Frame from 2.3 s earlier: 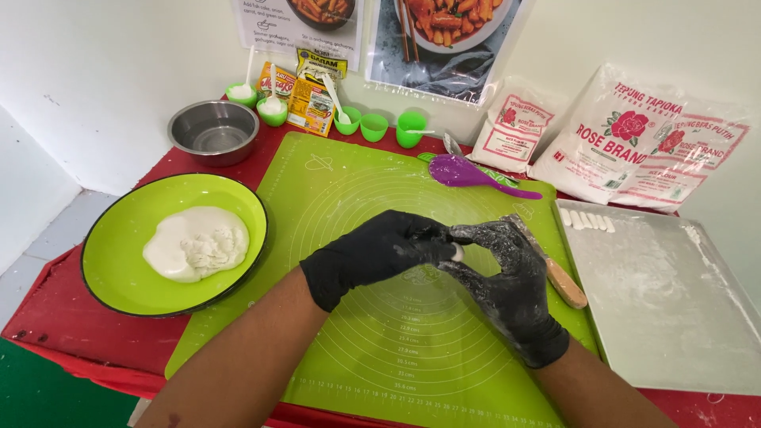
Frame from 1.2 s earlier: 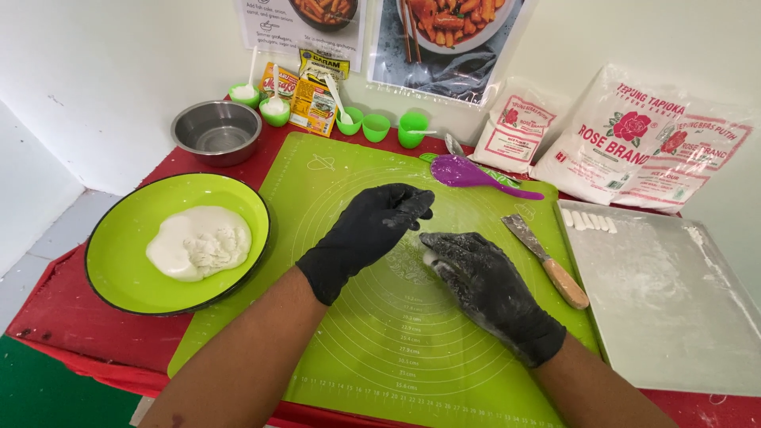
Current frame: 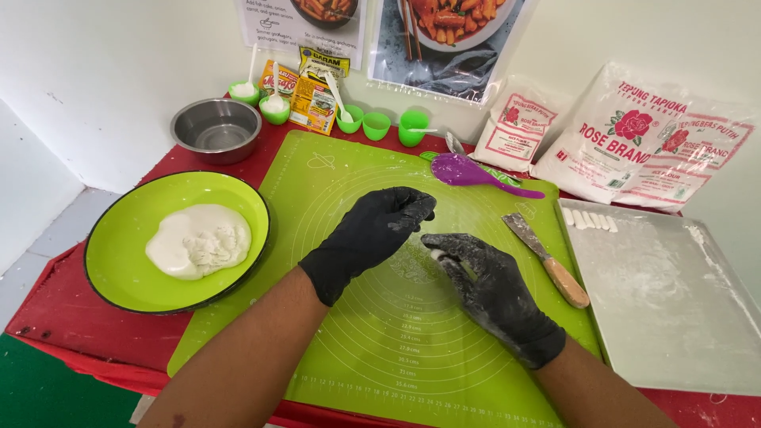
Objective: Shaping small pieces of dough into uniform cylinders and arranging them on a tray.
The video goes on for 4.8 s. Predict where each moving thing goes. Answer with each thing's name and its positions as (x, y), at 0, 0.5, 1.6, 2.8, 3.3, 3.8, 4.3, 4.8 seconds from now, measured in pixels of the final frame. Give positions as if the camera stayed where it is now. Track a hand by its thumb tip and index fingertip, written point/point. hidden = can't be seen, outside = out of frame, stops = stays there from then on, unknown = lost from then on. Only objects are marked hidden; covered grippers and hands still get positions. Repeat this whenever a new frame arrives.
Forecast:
small white dough piece: (438, 254) (453, 256) (423, 265) hidden hidden (387, 228) (426, 261) (428, 263)
left hand: (434, 201)/(433, 212) (451, 245)/(453, 239) (413, 171)/(408, 169) (365, 315)/(332, 250) (369, 319)/(330, 257) stops
right hand: (436, 253)/(423, 245) (442, 265)/(454, 240) (429, 271)/(414, 255) (439, 276)/(408, 255) (405, 288)/(393, 232) (344, 173)/(329, 133) (447, 309)/(429, 268) (384, 272)/(368, 221)

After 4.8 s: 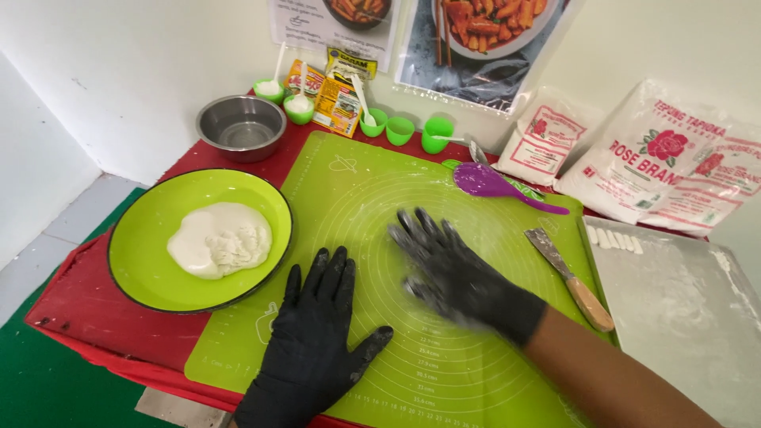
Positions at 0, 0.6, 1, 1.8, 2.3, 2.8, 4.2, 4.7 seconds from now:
small white dough piece: (452, 277) (454, 279) (456, 281) (405, 235) (421, 265) hidden hidden hidden
right hand: (405, 282)/(391, 228) (389, 253)/(380, 202) (472, 328)/(461, 283) (366, 156)/(353, 126) (436, 333)/(422, 273) (412, 317)/(403, 253) (444, 337)/(433, 271) (346, 216)/(335, 174)

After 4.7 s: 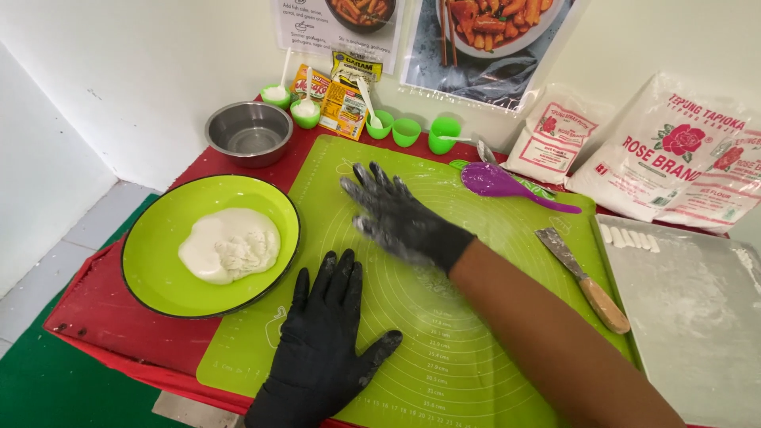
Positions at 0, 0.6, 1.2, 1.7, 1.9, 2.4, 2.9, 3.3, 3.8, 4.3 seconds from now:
small white dough piece: hidden hidden hidden (400, 233) (413, 248) (452, 293) (420, 255) (400, 232) (426, 261) (459, 301)
right hand: (353, 220)/(342, 178) (431, 322)/(417, 255) (418, 318)/(406, 254) (336, 188)/(325, 146) (357, 232)/(354, 182) (472, 371)/(459, 298) (390, 285)/(380, 226) (340, 175)/(330, 139) (429, 338)/(418, 266) (468, 350)/(461, 275)

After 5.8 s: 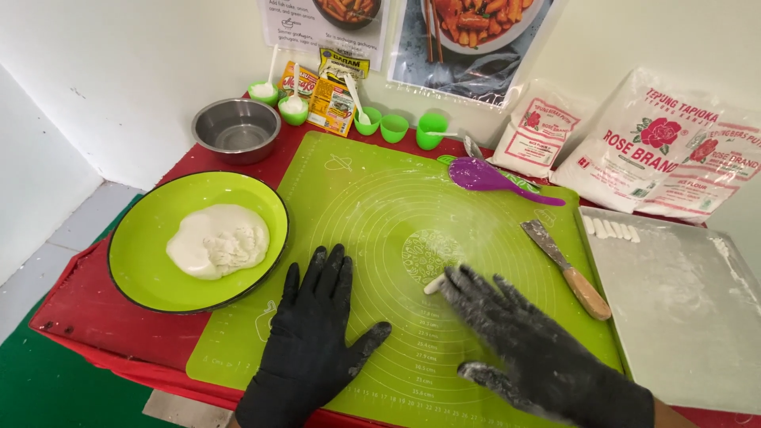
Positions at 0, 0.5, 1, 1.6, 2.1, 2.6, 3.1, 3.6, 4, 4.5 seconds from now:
small white dough piece: (435, 284) (411, 258) (392, 237) (400, 266) (425, 277) (422, 277) (423, 276) (432, 286) (440, 293) (439, 285)
right hand: (457, 365)/(442, 286) (359, 277)/(355, 215) (310, 168)/(306, 120) (421, 330)/(401, 263) (436, 307)/(444, 257) (413, 286)/(426, 251) (411, 289)/(421, 251) (446, 370)/(430, 296) (449, 319)/(460, 264) (426, 293)/(436, 246)

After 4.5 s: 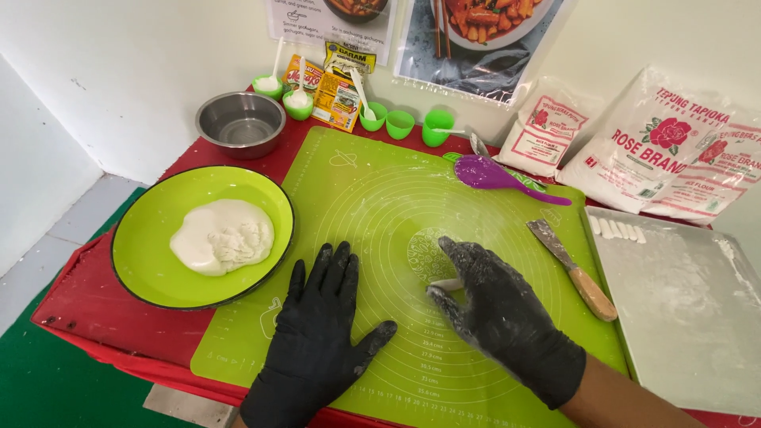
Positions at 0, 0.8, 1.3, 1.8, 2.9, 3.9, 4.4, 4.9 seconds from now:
small white dough piece: (446, 284) (438, 287) (428, 285) (398, 231) hidden (438, 279) (411, 257) (388, 239)
right hand: (432, 291)/(443, 245) (447, 297)/(431, 288) (415, 317)/(415, 246) (338, 177)/(328, 133) (382, 284)/(372, 222) (450, 368)/(435, 290) (367, 269)/(360, 208) (342, 196)/(336, 149)

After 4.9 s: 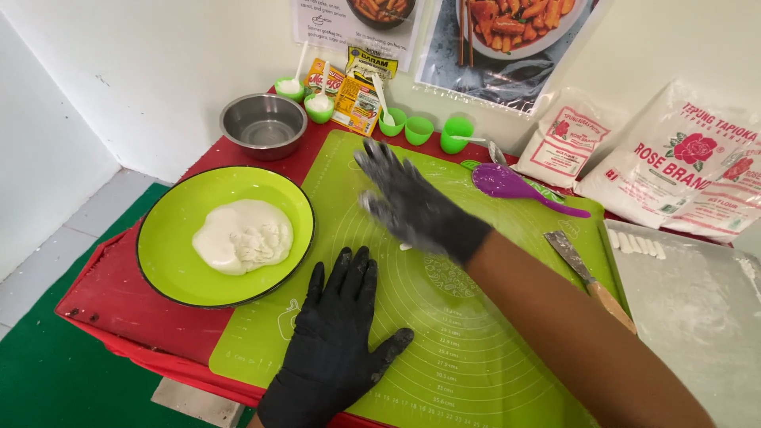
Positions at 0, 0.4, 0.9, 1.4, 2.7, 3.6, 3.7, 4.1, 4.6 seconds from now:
small white dough piece: (407, 246) (432, 287) (416, 258) (403, 235) (423, 272) (399, 233) (397, 229) (415, 248) (446, 280)
right hand: (363, 202)/(359, 154) (445, 363)/(432, 286) (410, 316)/(407, 244) (348, 169)/(347, 122) (407, 272)/(429, 236) (349, 196)/(345, 153) (350, 183)/(340, 142) (397, 287)/(386, 225) (492, 352)/(484, 277)

